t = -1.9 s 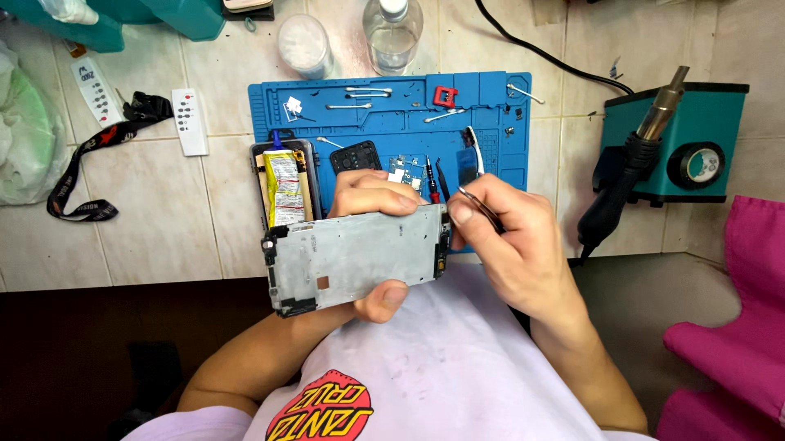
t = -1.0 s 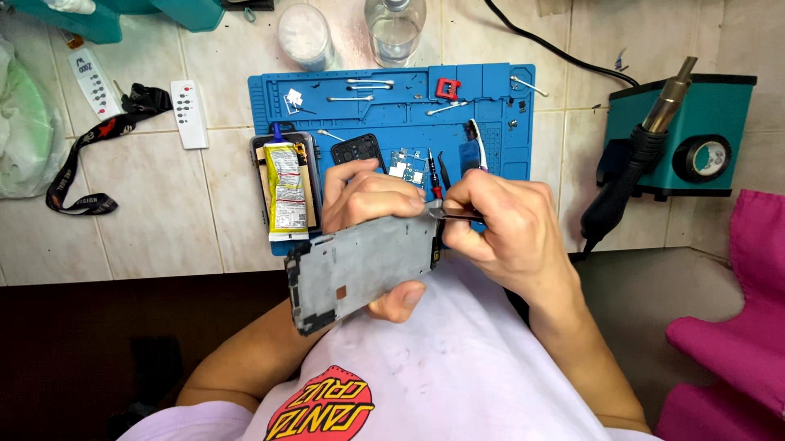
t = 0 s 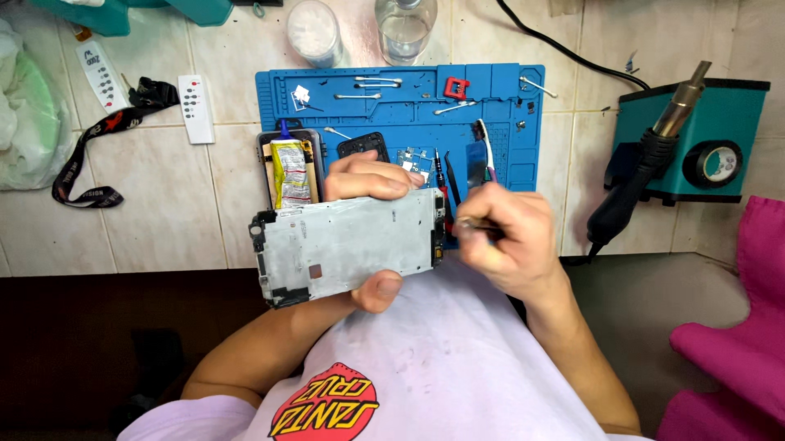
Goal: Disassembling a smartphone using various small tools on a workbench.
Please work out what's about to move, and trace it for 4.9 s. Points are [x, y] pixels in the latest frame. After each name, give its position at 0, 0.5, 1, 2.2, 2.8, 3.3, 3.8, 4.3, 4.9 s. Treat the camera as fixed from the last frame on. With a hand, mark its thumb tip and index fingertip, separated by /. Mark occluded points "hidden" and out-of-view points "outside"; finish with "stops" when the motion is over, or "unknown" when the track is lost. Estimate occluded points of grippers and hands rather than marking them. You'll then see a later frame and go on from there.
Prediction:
silver smartphone midframe: [352, 245] [343, 243] [355, 250] [345, 238] [359, 243] [343, 231] [341, 233] [360, 247] [351, 237]
metal tweezers: [481, 225] [512, 200] [487, 196] [478, 190] [451, 196] [455, 226] [481, 199] [452, 196] [468, 192]
left hand: [402, 279]/[396, 194] [388, 279]/[389, 194] [402, 285]/[403, 202] [388, 270]/[391, 192] [410, 274]/[405, 199] [389, 260]/[388, 185] [387, 261]/[387, 185] [425, 265]/[406, 192] [414, 261]/[397, 186]
right hand: [456, 220]/[463, 234] [462, 197]/[473, 202] [443, 205]/[454, 211] [447, 190]/[444, 185] [445, 190]/[453, 201] [440, 212]/[444, 219] [444, 201]/[439, 198] [438, 198]/[439, 203] [438, 199]/[443, 208]

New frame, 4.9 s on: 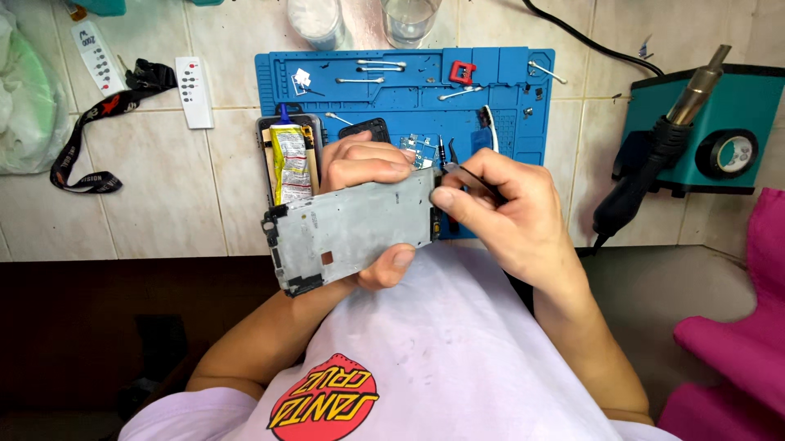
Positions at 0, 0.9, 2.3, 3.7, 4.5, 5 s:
silver smartphone midframe: [353, 228] [347, 228] [355, 228] [354, 220] [351, 202] [344, 193]
metal tweezers: [475, 183] [476, 188] [473, 187] [470, 194] [442, 208] [483, 182]
left hand: [418, 253]/[401, 176] [403, 256]/[394, 177] [404, 259]/[402, 184] [393, 242]/[396, 180] [392, 220]/[390, 167] [364, 212]/[385, 163]
right hand: [443, 190]/[448, 198] [446, 189]/[442, 200] [437, 208]/[448, 211] [443, 195]/[459, 216] [426, 187]/[444, 207] [457, 171]/[453, 184]

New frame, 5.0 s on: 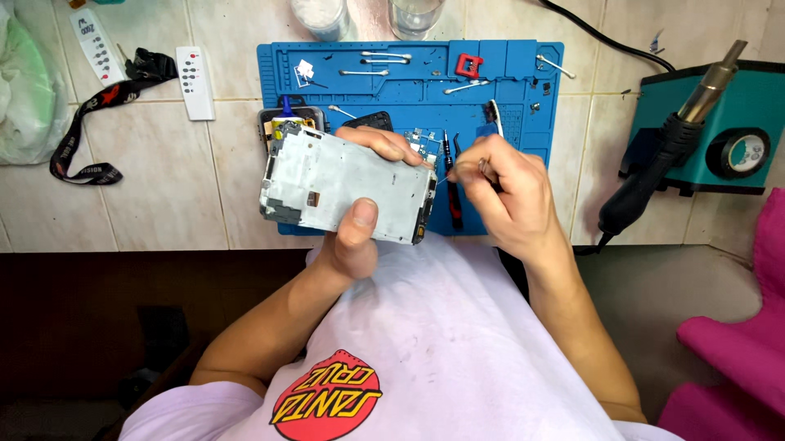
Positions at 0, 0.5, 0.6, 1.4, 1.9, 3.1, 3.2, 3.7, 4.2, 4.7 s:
silver smartphone midframe: [350, 186] [348, 185] [349, 185] [353, 185] [362, 184] [382, 173] [389, 176] [429, 231] [439, 244] [437, 242]
metal tweezers: [491, 176] [499, 181] [493, 193] [460, 187] [479, 181] [520, 167] [507, 174] [508, 159] [493, 151] [488, 157]
left hand: [370, 206]/[391, 156] [356, 201]/[389, 153] [358, 204]/[392, 153] [358, 197]/[396, 157] [350, 189]/[413, 168] [332, 167]/[426, 155] [334, 173]/[439, 167] [375, 215]/[475, 224] [406, 229]/[479, 256] [414, 229]/[471, 262]
right hand: [464, 165]/[460, 179] [445, 185]/[448, 181] [441, 188]/[446, 184] [450, 183]/[456, 178] [455, 169]/[461, 169] [481, 163]/[505, 167] [472, 168]/[481, 176] [451, 173]/[449, 147] [438, 174]/[458, 168] [458, 172]/[475, 196]

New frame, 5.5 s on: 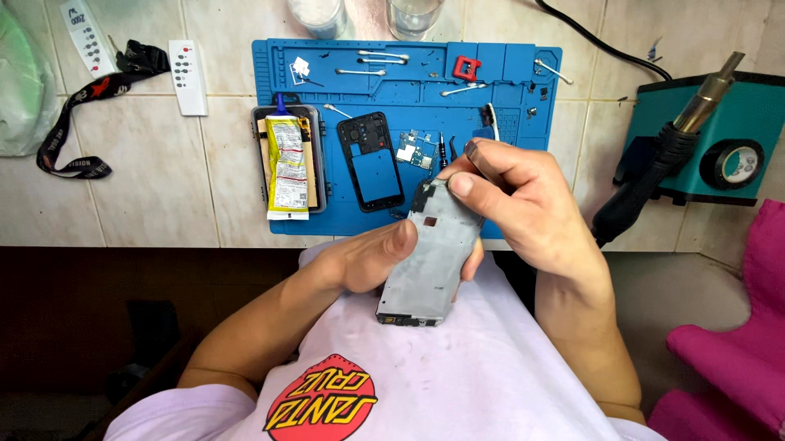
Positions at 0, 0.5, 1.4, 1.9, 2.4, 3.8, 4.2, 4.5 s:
metal tweezers: [487, 168] [469, 161] [465, 154] [478, 168] [481, 172] [507, 155] [506, 164] [498, 160]
left hand: [403, 226]/[466, 276] [405, 221]/[467, 279] [423, 232]/[467, 277] [424, 236]/[466, 275] [430, 245]/[469, 276] [419, 214]/[473, 266] [417, 215]/[468, 268] [406, 219]/[464, 273]
right hand: [454, 176]/[489, 200] [426, 176]/[461, 197] [424, 181]/[448, 194] [445, 185]/[457, 202] [448, 191]/[442, 200] [463, 160]/[441, 160] [455, 179]/[451, 173] [449, 176]/[451, 177]

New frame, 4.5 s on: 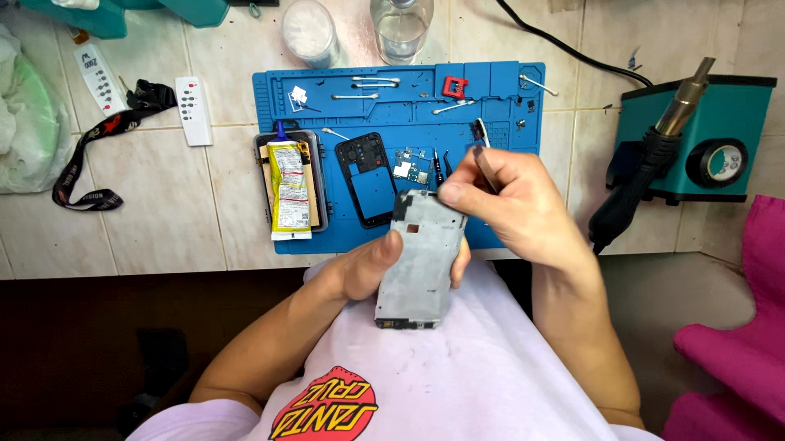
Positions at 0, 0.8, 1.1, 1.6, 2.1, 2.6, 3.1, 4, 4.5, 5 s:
silver smartphone midframe: [421, 260] [422, 255] [420, 255] [423, 255] [421, 247] [425, 244] [426, 246] [426, 239] [408, 194] [395, 176]
metal tweezers: [487, 170] [491, 161] [497, 172] [498, 164] [470, 189] [481, 168] [473, 187] [446, 173] [540, 135] [474, 242]
left hand: [400, 230]/[461, 280] [405, 226]/[463, 269] [396, 222]/[463, 271] [404, 219]/[464, 275] [411, 200]/[461, 261] [417, 200]/[462, 255] [426, 203]/[460, 258] [432, 186]/[458, 242] [361, 159]/[448, 194] [324, 157]/[447, 167]
right hand: [441, 188]/[444, 188] [456, 157]/[449, 185] [444, 191]/[448, 187] [460, 162]/[448, 186] [444, 173]/[448, 177] [462, 161]/[462, 172] [451, 179]/[456, 182] [442, 169]/[446, 169] [505, 134]/[500, 107] [426, 251]/[443, 237]

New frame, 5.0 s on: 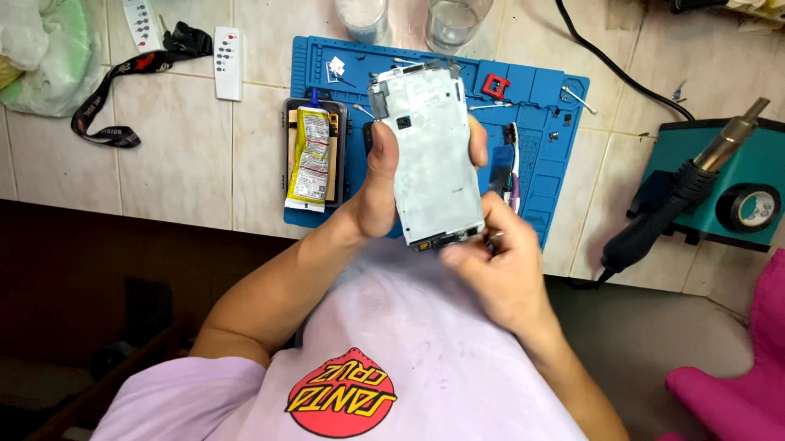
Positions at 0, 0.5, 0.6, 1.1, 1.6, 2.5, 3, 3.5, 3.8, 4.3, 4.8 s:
silver smartphone midframe: [432, 157] [419, 170] [423, 176] [451, 198] [471, 225] [463, 205] [448, 193] [426, 182] [454, 207] [466, 215] [452, 211]
metal tweezers: [493, 241] [524, 243] [542, 244] [591, 266] [592, 290] [556, 227] [536, 216] [543, 200] [542, 203] [526, 194] [544, 178]
left hand: [366, 123]/[484, 158] [340, 161]/[476, 155] [339, 158]/[477, 160] [369, 186]/[504, 188] [421, 265]/[517, 197] [430, 253]/[495, 175] [421, 253]/[471, 137] [372, 222]/[454, 131] [441, 274]/[461, 147] [495, 279]/[484, 182] [432, 274]/[459, 155]
right hand: [442, 242]/[461, 231] [487, 225]/[471, 236] [499, 230]/[474, 249] [534, 254]/[499, 255] [555, 250]/[559, 274] [537, 228]/[539, 230] [523, 214]/[527, 213] [514, 201]/[505, 205] [523, 208]/[533, 224] [518, 198]/[535, 211] [522, 194]/[522, 202]

